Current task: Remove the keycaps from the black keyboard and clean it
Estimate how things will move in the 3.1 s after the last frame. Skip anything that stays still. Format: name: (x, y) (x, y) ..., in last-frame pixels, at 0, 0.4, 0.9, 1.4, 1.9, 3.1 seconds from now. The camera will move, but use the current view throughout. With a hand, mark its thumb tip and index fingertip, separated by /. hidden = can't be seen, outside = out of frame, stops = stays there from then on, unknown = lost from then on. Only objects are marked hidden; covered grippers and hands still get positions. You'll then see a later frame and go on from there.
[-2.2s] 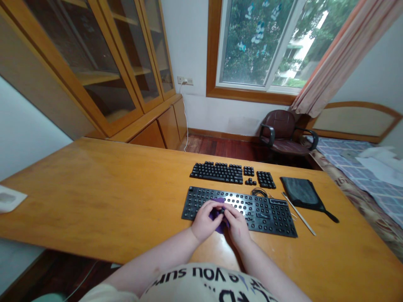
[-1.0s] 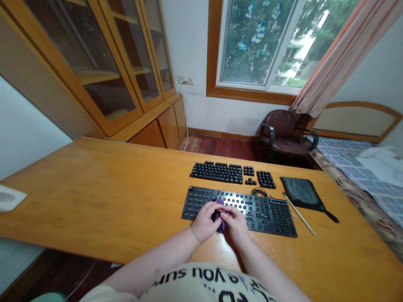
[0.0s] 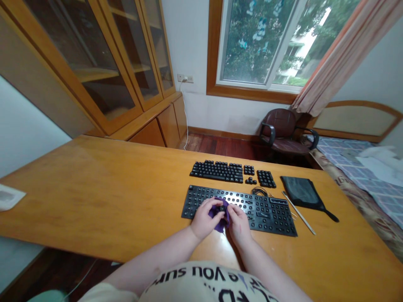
purple cleaning cloth: (222, 218) (222, 218) (221, 217) (221, 218) (219, 218) (213, 215)
black keycap: (222, 209) (222, 208) (221, 207) (221, 207) (219, 204) (199, 185)
left hand: (221, 212)/(222, 204) (220, 211)/(223, 205) (219, 208)/(223, 207) (219, 208)/(222, 204) (217, 208)/(218, 201) (199, 186)/(199, 182)

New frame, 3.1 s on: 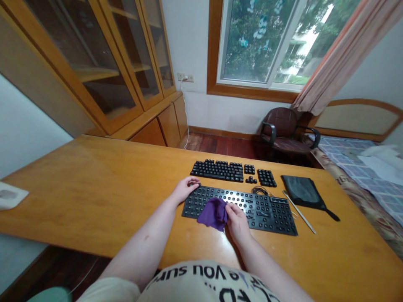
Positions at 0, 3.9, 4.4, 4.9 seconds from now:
black keycap: hidden (204, 154) (215, 207) (217, 208)
left hand: (199, 185)/(199, 181) (206, 154)/(206, 153) (215, 210)/(217, 208) (216, 210)/(217, 206)

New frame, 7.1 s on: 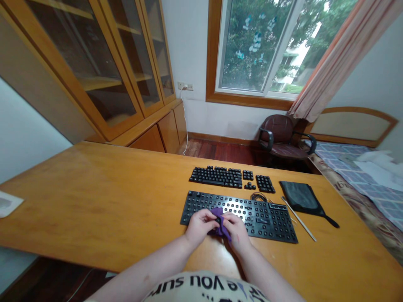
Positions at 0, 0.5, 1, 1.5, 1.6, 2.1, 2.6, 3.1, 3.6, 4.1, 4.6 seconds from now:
black keycap: (218, 220) (218, 217) (218, 214) (219, 215) (218, 214) (218, 217) (219, 215) (221, 216) (211, 209) (202, 189) (202, 193)
left hand: (218, 224)/(213, 220) (219, 223)/(215, 216) (216, 215)/(220, 212) (218, 219)/(218, 212) (217, 218)/(218, 209) (215, 218)/(218, 216) (216, 218)/(220, 212) (217, 219)/(222, 213) (209, 210)/(210, 204) (201, 191)/(203, 187) (202, 192)/(205, 191)
right hand: (221, 220)/(219, 221) (222, 217)/(221, 218) (223, 216)/(222, 214) (222, 217)/(222, 213) (223, 216)/(223, 212) (221, 220)/(220, 217) (221, 219)/(221, 216) (225, 214)/(223, 212) stops

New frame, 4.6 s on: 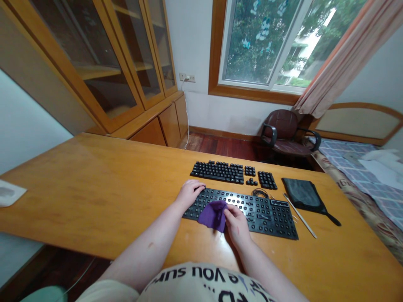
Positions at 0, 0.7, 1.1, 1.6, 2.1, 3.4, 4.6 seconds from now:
left hand: (203, 187)/(206, 186) (205, 190)/(206, 188) (205, 190)/(206, 189) (205, 198)/(210, 191) (204, 178)/(205, 173) (208, 159)/(208, 160) (207, 160)/(207, 159)

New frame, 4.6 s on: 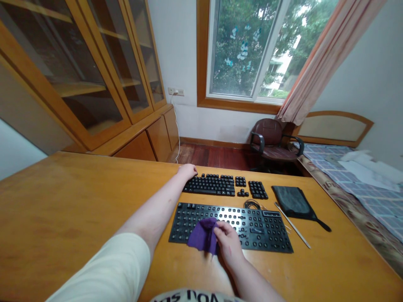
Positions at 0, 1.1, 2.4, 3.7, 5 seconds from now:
purple cleaning cloth: (203, 236) (212, 236) (220, 222) (224, 219) (218, 221)
black keycap: (196, 174) (209, 221) (219, 209) (219, 212) hidden
left hand: (197, 174)/(197, 173) (206, 225)/(212, 219) (217, 213)/(219, 209) (220, 221)/(221, 212) (218, 216)/(221, 213)
right hand: (214, 229)/(214, 227) (218, 225)/(216, 221) (222, 215)/(221, 214) (228, 215)/(226, 210) (222, 216)/(220, 214)

